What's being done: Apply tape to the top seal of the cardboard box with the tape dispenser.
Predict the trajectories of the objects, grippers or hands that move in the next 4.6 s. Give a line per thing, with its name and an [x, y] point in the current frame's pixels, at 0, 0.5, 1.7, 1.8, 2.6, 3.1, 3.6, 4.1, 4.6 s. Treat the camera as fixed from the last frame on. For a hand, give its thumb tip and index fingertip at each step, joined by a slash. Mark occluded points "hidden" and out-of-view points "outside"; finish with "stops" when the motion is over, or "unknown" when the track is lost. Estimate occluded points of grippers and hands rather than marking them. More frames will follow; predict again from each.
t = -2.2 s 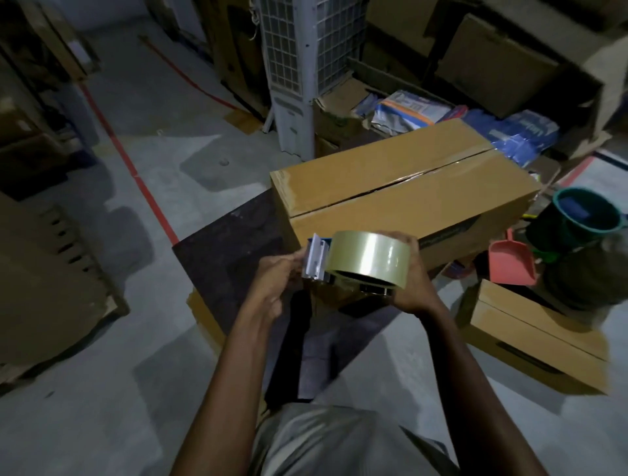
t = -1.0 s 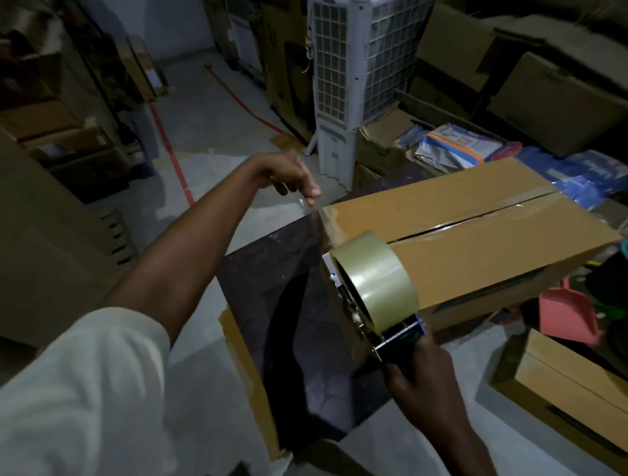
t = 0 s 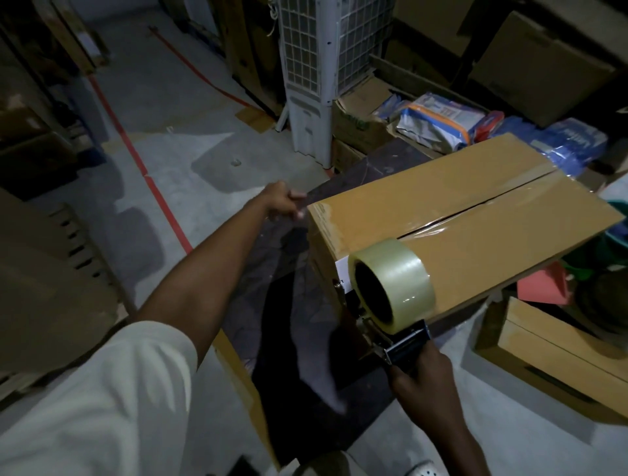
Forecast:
blue tape dispenser with roll: [387, 302] [384, 303] [390, 299] [400, 311] [449, 385] [451, 444] [339, 414] [335, 414] [332, 413]
long cardboard box with dark seam: [459, 224] [459, 224] [459, 224] [459, 224] [459, 224] [459, 224] [459, 224] [459, 243] [464, 240]
left hand: [296, 215]/[300, 204] [320, 194]/[330, 198] [332, 209]/[316, 196] [330, 208]/[314, 195] [329, 208]/[313, 194] [328, 205]/[310, 194] [329, 209]/[304, 197] [361, 270]/[326, 250] [328, 240]/[325, 233]
right hand: [394, 373]/[397, 353] [393, 368]/[389, 357] [394, 371]/[409, 383] [404, 387]/[417, 397] [447, 472]/outside outside [389, 466]/[393, 429] [357, 432]/[358, 438] [354, 307]/[358, 270]

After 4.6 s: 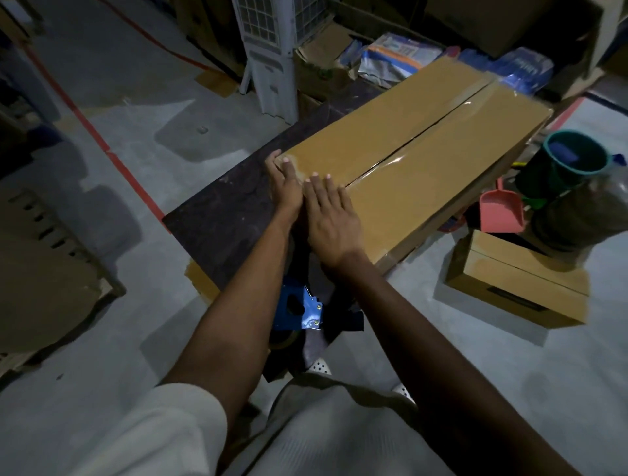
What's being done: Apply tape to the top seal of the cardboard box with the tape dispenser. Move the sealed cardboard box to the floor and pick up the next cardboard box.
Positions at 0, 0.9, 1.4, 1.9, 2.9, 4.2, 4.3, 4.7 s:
long cardboard box with dark seam: [414, 157] [409, 158] [426, 161] [538, 167] hidden hidden hidden hidden
left hand: [285, 159]/[283, 157] [285, 163]/[282, 167] [325, 192]/[314, 198] [416, 212]/[379, 208] unknown
right hand: [312, 212]/[313, 180] [358, 260]/[365, 241] [415, 261]/[462, 254] [516, 243]/[588, 231] outside outside outside/[488, 432] outside

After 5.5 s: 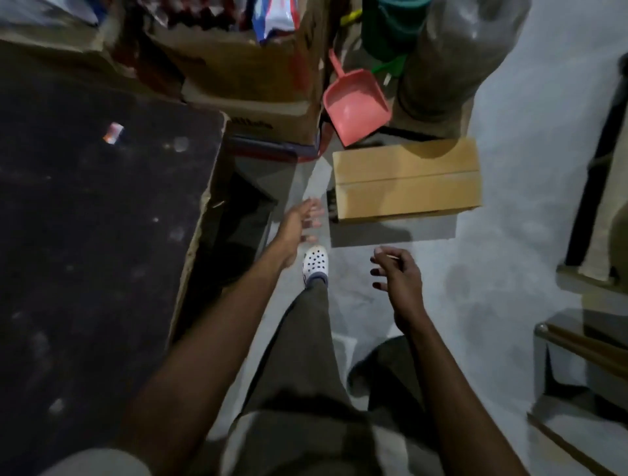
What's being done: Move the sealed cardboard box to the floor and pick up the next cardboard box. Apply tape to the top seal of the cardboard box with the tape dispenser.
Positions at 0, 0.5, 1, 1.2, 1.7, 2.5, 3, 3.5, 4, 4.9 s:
cardboard box with printed logo: [406, 181] [409, 176] [414, 189] [414, 198] [399, 259] hidden hidden outside outside outside
left hand: [315, 195]/[323, 202] [346, 175]/[333, 156] [352, 186]/[343, 175] [373, 192]/[357, 180] [401, 111]/[355, 115] unknown
right hand: [376, 248]/[378, 249] [352, 214]/[356, 223] [363, 224]/[363, 229] [401, 233]/[405, 245] [530, 211]/[543, 251] unknown

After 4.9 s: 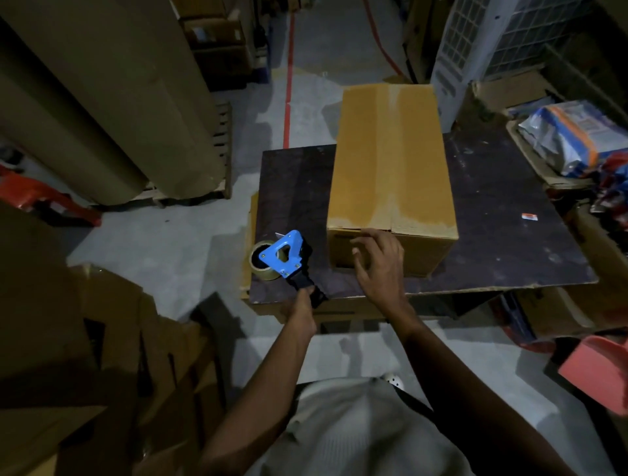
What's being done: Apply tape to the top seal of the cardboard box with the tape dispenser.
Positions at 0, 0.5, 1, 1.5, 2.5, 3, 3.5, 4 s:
blue tape dispenser with roll: [281, 259] [268, 254] [333, 186] [418, 218] [463, 246] [534, 190] [505, 151] [424, 133]
left hand: [316, 290]/[319, 290] [288, 263]/[298, 270] [345, 249]/[351, 242] [352, 226]/[412, 270] [397, 234]/[410, 255] [438, 192]/[442, 213] [427, 182]/[430, 183] [370, 159]/[376, 159]
right hand: [360, 252]/[359, 242] [336, 280]/[332, 281] [321, 225]/[316, 233] [396, 251]/[395, 273] [425, 311]/[420, 303] [485, 270]/[479, 267] [470, 238]/[466, 241] [399, 204]/[407, 210]

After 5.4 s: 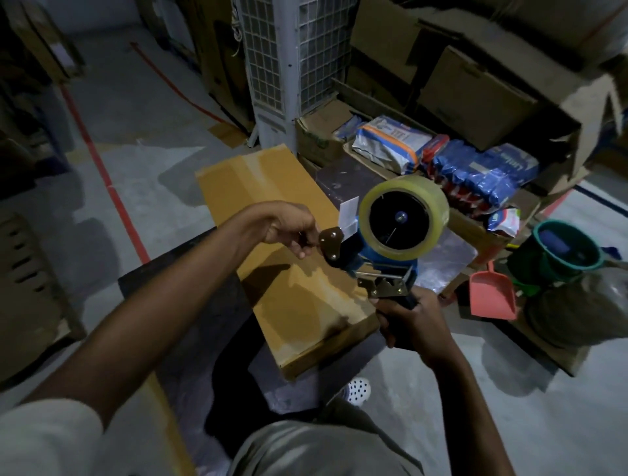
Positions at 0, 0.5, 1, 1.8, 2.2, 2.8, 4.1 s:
blue tape dispenser with roll: [391, 240] [362, 225] [310, 206] [274, 172] [273, 171] [270, 173] [296, 201]
left hand: [310, 241]/[317, 249] [251, 175]/[244, 185] [245, 159]/[237, 162] [238, 151]/[224, 154] [241, 155]/[229, 159] [251, 155]/[246, 167] [261, 197]/[263, 181]
right hand: [373, 299]/[384, 314] [353, 282]/[364, 294] [311, 261]/[321, 259] [281, 211]/[285, 214] [278, 207]/[282, 211] [277, 210]/[282, 213] [299, 247]/[305, 249]

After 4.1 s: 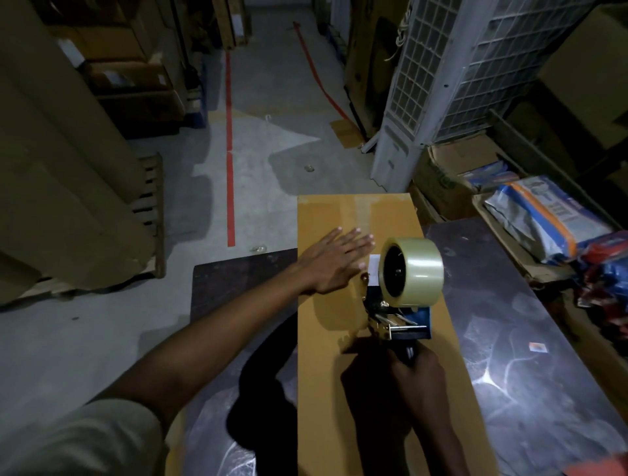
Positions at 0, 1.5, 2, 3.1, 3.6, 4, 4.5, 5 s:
blue tape dispenser with roll: [402, 289] [417, 372] [416, 381] outside outside outside outside outside
left hand: [361, 258]/[370, 237] [367, 346]/[380, 322] [366, 317]/[380, 300] [377, 451]/[396, 419] [389, 404]/[402, 369] outside/[393, 435] outside/[397, 437] outside/[400, 444]
right hand: [384, 351]/[390, 356] [397, 454]/[401, 468] [397, 459]/[402, 470] outside outside outside outside outside

